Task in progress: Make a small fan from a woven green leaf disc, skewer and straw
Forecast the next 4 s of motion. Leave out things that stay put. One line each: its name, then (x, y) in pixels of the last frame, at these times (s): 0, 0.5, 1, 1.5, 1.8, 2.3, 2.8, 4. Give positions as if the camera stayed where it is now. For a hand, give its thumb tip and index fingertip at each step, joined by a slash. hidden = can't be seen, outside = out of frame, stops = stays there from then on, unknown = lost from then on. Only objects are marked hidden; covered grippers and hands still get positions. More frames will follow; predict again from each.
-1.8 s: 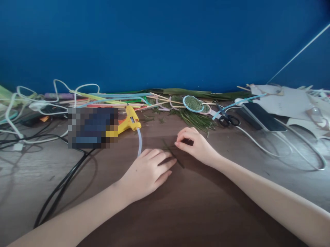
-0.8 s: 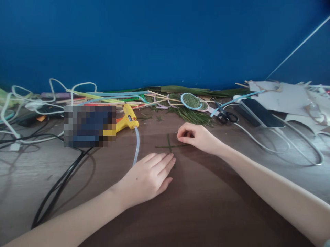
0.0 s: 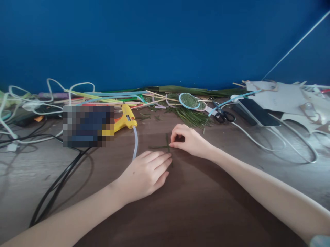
green leaf strip: hidden hidden hidden hidden hidden hidden (194, 118) (185, 123)
left hand: (167, 171)/(173, 162) (166, 167)/(173, 154) (167, 169)/(170, 153) stops
right hand: (170, 145)/(174, 145) (171, 144)/(175, 144) (190, 119)/(189, 121) (197, 116)/(199, 119) (197, 116)/(198, 115) (200, 115)/(198, 114) (196, 117)/(195, 116) (184, 123)/(185, 126)

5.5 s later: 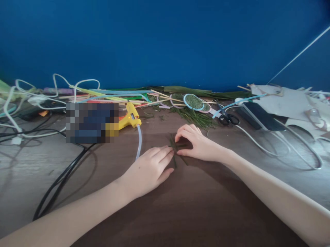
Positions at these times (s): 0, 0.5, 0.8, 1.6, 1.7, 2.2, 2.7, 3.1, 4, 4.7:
green leaf strip: hidden hidden hidden hidden hidden hidden hidden (196, 122) (169, 128) (175, 119)
right hand: (179, 151)/(179, 144) (177, 150)/(177, 144) (178, 144)/(179, 144) (177, 143)/(177, 143) (177, 144)/(177, 143) (177, 144)/(177, 143) (178, 141)/(178, 142) (198, 120)/(202, 124) (182, 130)/(181, 132) (186, 123)/(187, 126)

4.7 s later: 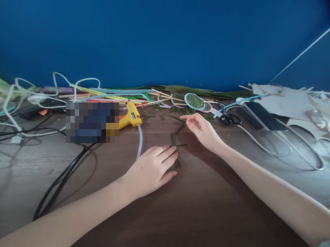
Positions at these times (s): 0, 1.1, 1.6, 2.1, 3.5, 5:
green leaf strip: (176, 118) (169, 138) (169, 137) (169, 133) (172, 144) (175, 144)
green leaf strip: (180, 129) (174, 123) stops
right hand: (187, 122)/(188, 125) (178, 136)/(172, 136) (178, 136)/(176, 138) (178, 134)/(181, 137) (182, 142)/(185, 144) (187, 126)/(180, 121)

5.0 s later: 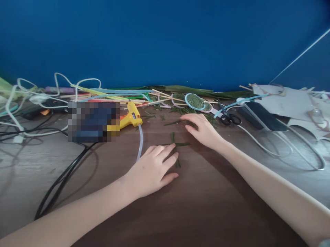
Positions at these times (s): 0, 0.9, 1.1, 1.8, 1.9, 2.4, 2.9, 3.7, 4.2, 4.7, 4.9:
green leaf strip: (175, 122) (203, 106) (205, 107) (186, 124) (185, 124) (180, 124) (174, 129) (174, 127) (174, 128) (171, 133) (171, 139)
right hand: (188, 126)/(181, 121) (198, 114)/(196, 115) (201, 113)/(199, 114) (189, 126)/(180, 125) (189, 126)/(181, 124) (185, 130)/(180, 129) (181, 133)/(177, 133) (180, 131)/(177, 132) (179, 131)/(176, 133) (179, 133)/(172, 135) (178, 137)/(174, 132)

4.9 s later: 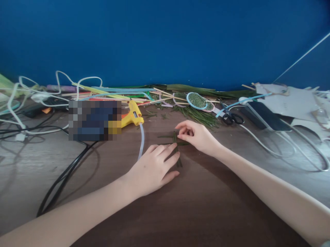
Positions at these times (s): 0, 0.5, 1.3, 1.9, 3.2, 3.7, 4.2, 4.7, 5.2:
right hand: (179, 136)/(176, 131) (178, 140)/(180, 132) (180, 141)/(179, 136) (180, 141)/(182, 140) (182, 141)/(173, 143) (180, 141)/(177, 143) stops

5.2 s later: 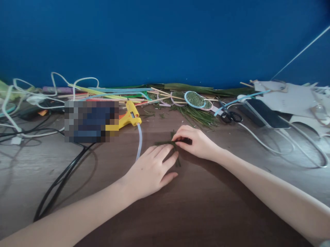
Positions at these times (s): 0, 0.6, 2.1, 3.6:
right hand: (178, 142)/(174, 143) (178, 142)/(174, 143) (191, 122)/(193, 123) (206, 109)/(205, 109)

